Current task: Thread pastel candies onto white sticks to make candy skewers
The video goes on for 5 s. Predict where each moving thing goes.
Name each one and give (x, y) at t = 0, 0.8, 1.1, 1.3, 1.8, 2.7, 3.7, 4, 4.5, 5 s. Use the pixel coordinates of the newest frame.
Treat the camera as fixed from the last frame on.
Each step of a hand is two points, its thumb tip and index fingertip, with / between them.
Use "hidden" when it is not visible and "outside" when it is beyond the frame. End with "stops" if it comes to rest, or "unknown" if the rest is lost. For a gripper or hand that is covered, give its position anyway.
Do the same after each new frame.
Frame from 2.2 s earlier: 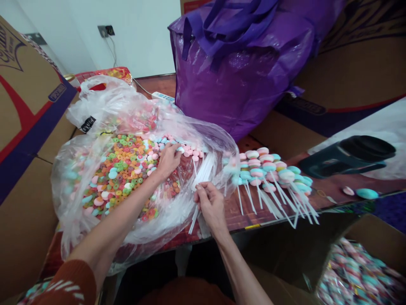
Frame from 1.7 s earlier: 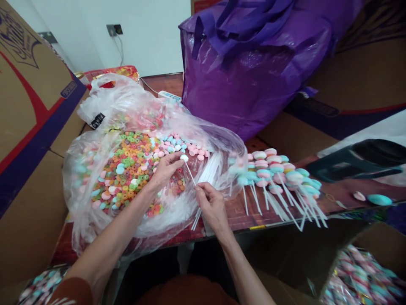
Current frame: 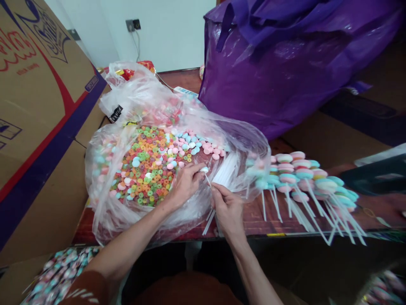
white skewer stick: (209, 182) (203, 179) (203, 177) (203, 177) (204, 178) (202, 178) (204, 176) stops
white pastel candy: (204, 170) (201, 173) (201, 172) (201, 172) (202, 172) (200, 172) (206, 181) stops
green ring candy: hidden hidden hidden hidden hidden (196, 162) (204, 177) stops
left hand: (203, 174)/(211, 170) (182, 159)/(187, 158) (187, 160)/(191, 159) (186, 158)/(191, 156) (193, 159)/(197, 161) (196, 167)/(198, 161) (187, 153)/(191, 153) (187, 150)/(191, 147) (199, 155)/(199, 153) (195, 155)/(201, 149)

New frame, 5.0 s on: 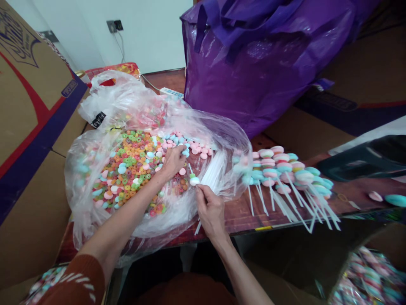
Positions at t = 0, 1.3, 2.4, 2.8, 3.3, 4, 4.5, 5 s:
light blue pastel candy: (186, 152) (185, 162) (196, 171) (195, 170) (195, 171) (194, 171) (190, 171) (189, 172)
left hand: (183, 156)/(188, 150) (185, 162)/(189, 158) (176, 163)/(180, 166) (180, 163)/(184, 166) (185, 165)/(189, 166) (178, 158)/(182, 158) (185, 163)/(186, 159) (189, 165)/(186, 164)

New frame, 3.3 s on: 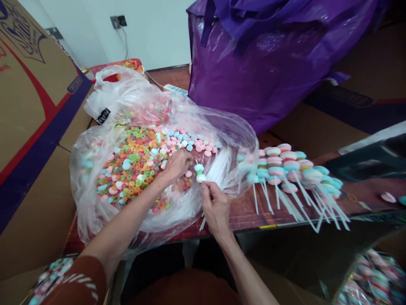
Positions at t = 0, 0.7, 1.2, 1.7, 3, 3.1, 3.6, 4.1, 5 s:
yellow ring candy: hidden hidden (187, 158) (190, 163) (198, 162) (198, 162) (198, 163) (194, 163) (193, 165)
pale whitish pastel candy: hidden hidden hidden hidden hidden hidden (199, 150) (189, 156) (191, 160)
left hand: (189, 162)/(193, 163) (182, 155)/(186, 156) (189, 160)/(190, 156) (194, 162)/(191, 161) (194, 148)/(196, 148) (198, 150)/(199, 151) (199, 154)/(201, 150) (193, 155)/(192, 155) (193, 159)/(194, 158)

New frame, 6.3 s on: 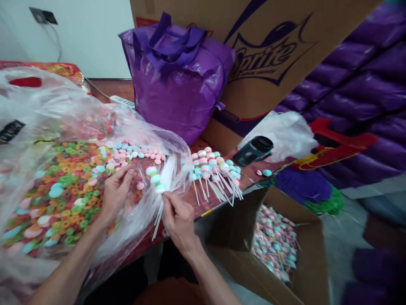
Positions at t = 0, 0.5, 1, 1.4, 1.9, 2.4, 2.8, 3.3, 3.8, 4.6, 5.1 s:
white skewer stick: (158, 185) (202, 161) hidden hidden hidden hidden hidden hidden hidden hidden hidden
white pastel candy: (160, 189) (202, 162) hidden hidden hidden hidden hidden hidden hidden hidden hidden
green ring candy: (158, 184) (200, 158) hidden hidden hidden hidden hidden hidden hidden hidden hidden
light blue pastel candy: (155, 180) (198, 155) hidden hidden hidden hidden hidden hidden hidden hidden hidden
yellow ring candy: (154, 175) (197, 152) hidden hidden hidden hidden hidden hidden hidden hidden hidden
pale whitish pastel candy: (152, 171) (196, 150) hidden hidden hidden hidden hidden hidden hidden hidden hidden
white skewer stick: hidden hidden hidden hidden (172, 166) (168, 174) (161, 173) (160, 175) (159, 175) (153, 177) (144, 183)
pink pastel candy: hidden hidden hidden hidden (156, 169) (154, 171) (153, 177) (140, 173) (141, 173) (142, 176) (135, 169)
left hand: (133, 171)/(134, 165) (131, 173)/(132, 167) (142, 168)/(148, 168) (156, 160)/(162, 160) (153, 166)/(155, 166) (152, 173)/(156, 170) (151, 177)/(155, 177) (139, 173)/(140, 178) (141, 170)/(139, 176) (139, 179)/(144, 178) (138, 173)/(138, 166)
right hand: (168, 198)/(160, 195) (206, 168)/(202, 171) (182, 183)/(179, 183) (166, 179)/(168, 179) (172, 173)/(169, 175) (169, 185)/(167, 187) (166, 188)/(164, 190) (165, 188)/(163, 190) (164, 188)/(162, 191) (161, 190)/(158, 196) (154, 196)/(148, 196)

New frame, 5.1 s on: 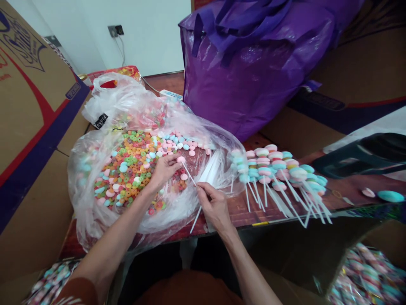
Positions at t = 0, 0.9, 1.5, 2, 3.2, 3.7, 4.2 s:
pink pastel candy: (181, 159) (187, 167) (195, 173) (195, 173) (190, 174) (191, 174) (195, 176)
red ring candy: hidden hidden hidden hidden (180, 160) (182, 161) (191, 172)
left hand: (184, 164)/(183, 157) (187, 170)/(192, 168) (177, 175)/(179, 177) (181, 170)/(182, 172) (183, 162)/(181, 158) (184, 164)/(183, 159) (194, 167)/(185, 165)

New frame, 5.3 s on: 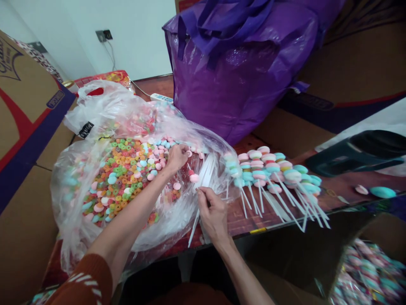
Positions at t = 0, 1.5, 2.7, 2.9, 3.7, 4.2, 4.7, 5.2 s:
white skewer stick: (194, 178) (190, 181) (192, 182) (192, 183) (191, 183) stops
pink pastel candy: (194, 178) (190, 181) (192, 183) (192, 183) (191, 183) stops
red ring candy: (192, 173) (187, 176) (190, 179) (190, 178) (189, 178) (188, 179) stops
pink pastel candy: (188, 153) (184, 168) (188, 174) (188, 174) (186, 174) (186, 175) (184, 175) (183, 174)
left hand: (189, 153)/(190, 153) (181, 171)/(187, 166) (171, 158)/(173, 160) (171, 160)/(173, 160) (165, 163)/(169, 164) (167, 166)/(172, 164) (178, 169)/(179, 167) (179, 168)/(181, 166)

